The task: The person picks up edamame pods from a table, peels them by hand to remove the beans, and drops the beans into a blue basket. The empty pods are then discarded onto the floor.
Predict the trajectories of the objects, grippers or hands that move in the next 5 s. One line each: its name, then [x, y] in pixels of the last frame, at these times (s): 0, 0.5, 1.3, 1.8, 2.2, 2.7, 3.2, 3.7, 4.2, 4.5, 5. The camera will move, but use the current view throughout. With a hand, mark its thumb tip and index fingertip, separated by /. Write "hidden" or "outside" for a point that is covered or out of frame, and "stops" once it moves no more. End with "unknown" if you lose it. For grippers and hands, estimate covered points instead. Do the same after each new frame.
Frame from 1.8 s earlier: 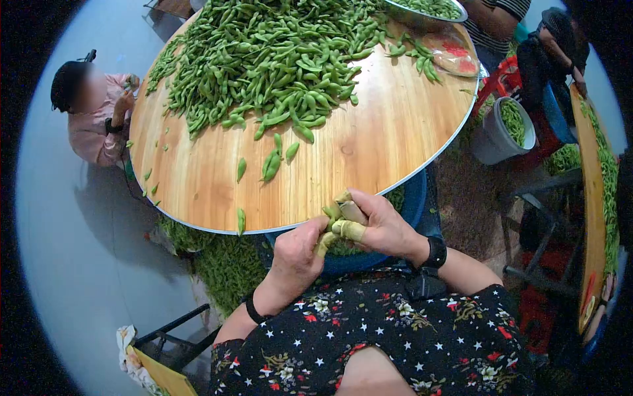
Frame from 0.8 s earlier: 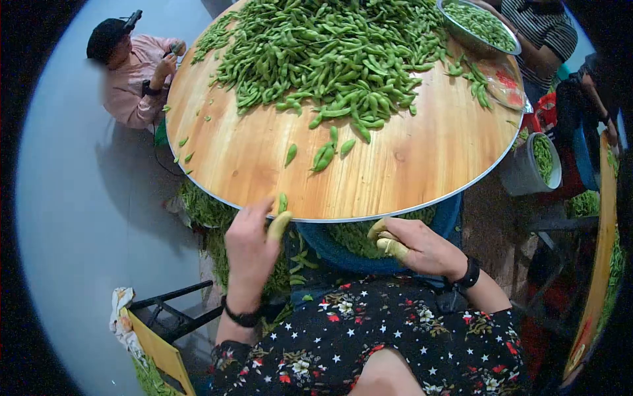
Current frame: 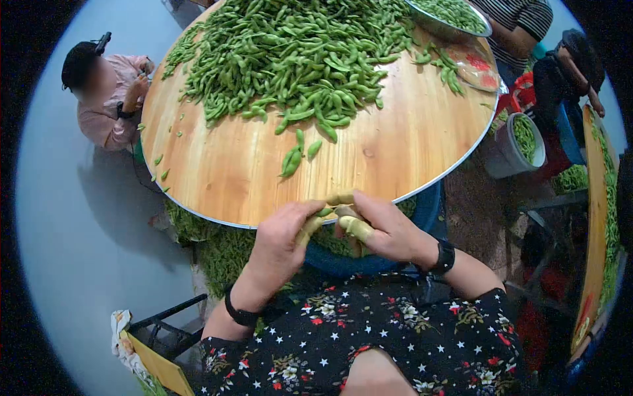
small metal peeling blade: [345, 212] [356, 215] [371, 220] [363, 230] [356, 222] [347, 211] [343, 194] [354, 224] [354, 226] [354, 228] hidden
green edamame pod: [323, 211] [328, 219] [348, 227] [352, 249] hidden hidden hidden hidden hidden hidden hidden
green edamame pod: [287, 160] [287, 160] [287, 160] [287, 160] [287, 160] [289, 159] [325, 183] [343, 217] [341, 217] [341, 219] [350, 234]
left hand: [314, 224]/[320, 206] [322, 231]/[323, 219] [337, 240]/[342, 227] [344, 256]/[336, 254] [281, 199]/[273, 194] [278, 168]/[278, 158] [313, 204]/[322, 176] [322, 242]/[338, 210] [330, 234]/[334, 221] [328, 227]/[332, 226] [341, 253]/[351, 232]
right hand: [347, 218]/[340, 211] [352, 231]/[350, 220] [359, 229]/[364, 219] [354, 252]/[354, 244] [354, 239]/[355, 232] [344, 221]/[335, 207] [341, 201]/[332, 194] [351, 227]/[340, 228] [349, 227]/[341, 232] [353, 228]/[348, 234] [358, 242]/[359, 228]

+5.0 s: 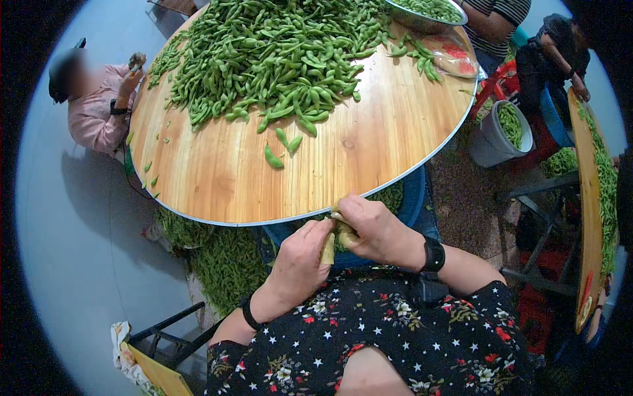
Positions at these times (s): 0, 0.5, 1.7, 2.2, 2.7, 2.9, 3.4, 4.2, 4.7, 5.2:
small metal peeling blade: hidden hidden [336, 197] [337, 204] [338, 210] [344, 208] [356, 197] [354, 200] [353, 202] [330, 163]
green edamame pod: [273, 158] [273, 158] [318, 190] [329, 204] [323, 204] [327, 209] [334, 208] hidden hidden hidden
left hand: [325, 243]/[333, 221] [334, 236]/[340, 220] [312, 208]/[315, 180] [319, 210]/[330, 196] [325, 218]/[319, 200] [317, 213]/[318, 200] [323, 222]/[326, 196] [232, 195]/[235, 174] [238, 101]/[239, 96] [283, 144]/[287, 132]
right hand: [343, 231]/[342, 217] [359, 225]/[357, 215] [333, 202]/[325, 204] [339, 205]/[330, 211] [334, 215]/[330, 220] [340, 214]/[343, 219] [348, 209]/[349, 195] [352, 231]/[345, 221] [353, 210]/[347, 210] [327, 169]/[316, 159]

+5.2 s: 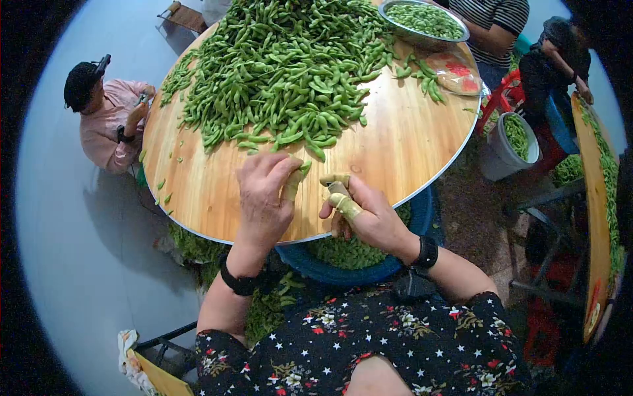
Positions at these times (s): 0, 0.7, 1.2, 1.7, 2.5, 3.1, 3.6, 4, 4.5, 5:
small metal peeling blade: [337, 189] [347, 225] [345, 227] hidden hidden [350, 218] [348, 225] [346, 231] hidden hidden
green edamame pod: [304, 168] [335, 225] [332, 221] [345, 231] hidden hidden hidden hidden hidden hidden
short green edamame pod: [303, 169] [303, 169] [303, 169] [303, 169] [303, 169] [334, 208] [329, 226] [326, 228] [328, 233] [339, 253]
left hand: [292, 172]/[296, 160] [326, 229]/[336, 210] [322, 233]/[324, 224] [333, 244]/[337, 236] [279, 241]/[273, 234] [324, 213]/[327, 200] [321, 237]/[322, 227] [316, 239]/[317, 232] [322, 242]/[322, 237] [324, 258]/[330, 248]
right hand: [333, 196]/[324, 185] [346, 225]/[333, 227] [343, 230]/[335, 227] [347, 232]/[351, 219] [360, 247]/[353, 234] [347, 223]/[334, 216] [347, 239]/[348, 227] [344, 242]/[337, 233] [345, 250]/[348, 237] [345, 246]/[344, 256]

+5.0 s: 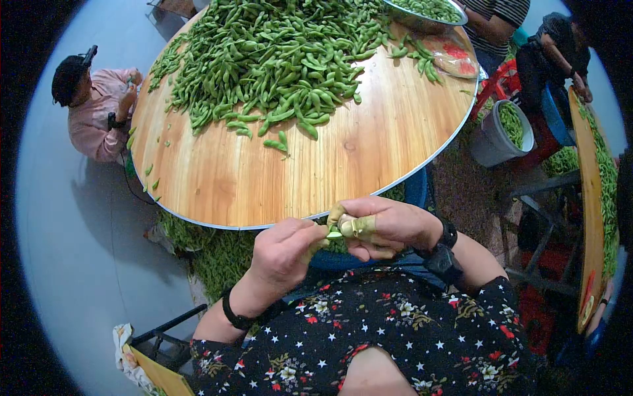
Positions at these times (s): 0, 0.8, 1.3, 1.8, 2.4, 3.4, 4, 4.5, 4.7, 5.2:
small metal peeling blade: hidden [348, 231] [345, 224] [341, 218] [318, 188] hidden [357, 191] [357, 182] [354, 189] [341, 187]
green edamame pod: hidden hidden hidden [236, 97] [307, 179] [323, 201] [331, 195] [333, 182] [282, 214] hidden
left hand: [318, 240]/[324, 229] [329, 253]/[334, 239] [223, 128]/[219, 123] [238, 99]/[238, 90] [288, 189]/[288, 174] [315, 214]/[311, 191] [313, 206]/[323, 189] [321, 198]/[327, 179] [269, 219]/[275, 204] [266, 152]/[269, 138]
right hand: [341, 226]/[339, 238] [345, 238]/[336, 232] [343, 227]/[340, 216] [337, 229]/[332, 219] [312, 194]/[300, 184] [330, 203]/[320, 207] [338, 202]/[347, 180] [352, 187]/[351, 176] [343, 197]/[347, 191] [340, 198]/[333, 191]

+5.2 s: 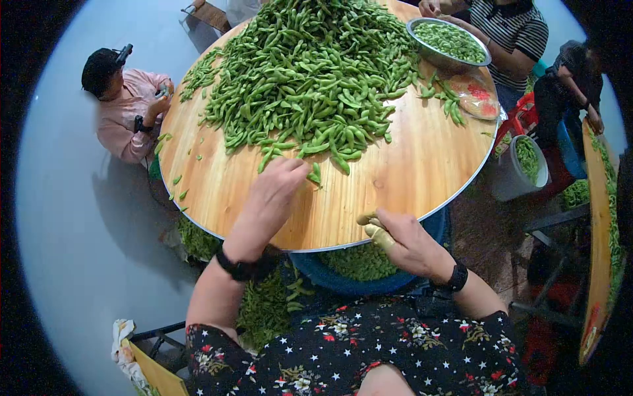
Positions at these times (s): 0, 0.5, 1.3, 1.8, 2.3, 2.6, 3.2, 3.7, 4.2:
small metal peeling blade: [370, 223] [358, 220] [363, 232] [361, 237] [359, 241] hidden hidden hidden hidden
green edamame pod: [313, 177] [329, 214] [347, 223] [352, 246] [353, 233] [358, 231] [309, 274] hidden hidden
green edamame pod: [264, 161] [264, 161] [264, 161] [264, 161] [264, 161] [264, 161] [264, 161] [280, 182] [298, 205]
left hand: [301, 182]/[305, 169] [331, 218]/[329, 207] [339, 235]/[343, 219] [342, 253]/[353, 232] [342, 242]/[344, 231] [345, 243]/[352, 229] [298, 275]/[298, 266] [265, 161]/[267, 147] [289, 218]/[291, 207]
right hand: [368, 232]/[362, 225] [356, 226]/[343, 224] [361, 236]/[348, 227] [364, 243]/[352, 246] [363, 236]/[353, 240] [363, 237]/[370, 225] [380, 240]/[376, 234] [378, 192]/[366, 181] [364, 253]/[354, 237]

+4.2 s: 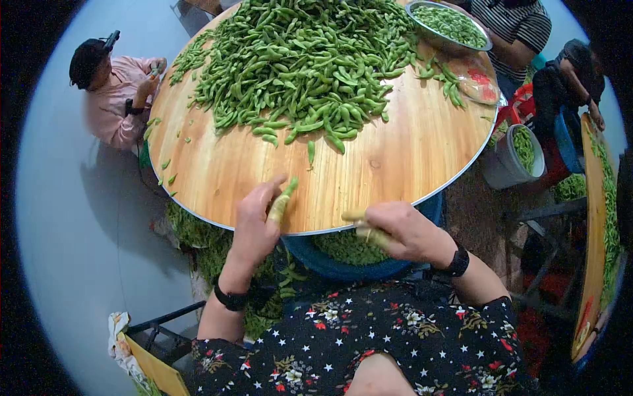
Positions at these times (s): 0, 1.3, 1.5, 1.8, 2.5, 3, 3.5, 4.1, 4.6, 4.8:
small metal peeling blade: hidden [357, 202] [376, 196] [366, 197] hidden hidden [352, 205] [363, 217] hidden hidden
green edamame pod: [291, 186] [345, 197] [346, 197] [353, 210] hidden hidden hidden hidden hidden hidden
green edamame pod: hidden hidden hidden hidden hidden [259, 92] [336, 191] [354, 210] [350, 210] [345, 203]
left hand: [281, 200]/[283, 188] [330, 206]/[335, 201] [331, 208]/[337, 196] [341, 232]/[352, 201] [245, 131]/[245, 119] [263, 88]/[261, 78] [320, 199]/[322, 182] [336, 221]/[347, 195] [341, 229]/[348, 200] [333, 212]/[345, 195]
right hand: [361, 236]/[350, 219] [353, 205]/[347, 208] [357, 204]/[366, 184] [359, 206]/[359, 191] [375, 246]/[364, 239] [365, 228]/[354, 229] [349, 208]/[335, 202] [358, 219]/[341, 210] [358, 220]/[344, 218] [356, 204]/[344, 206]

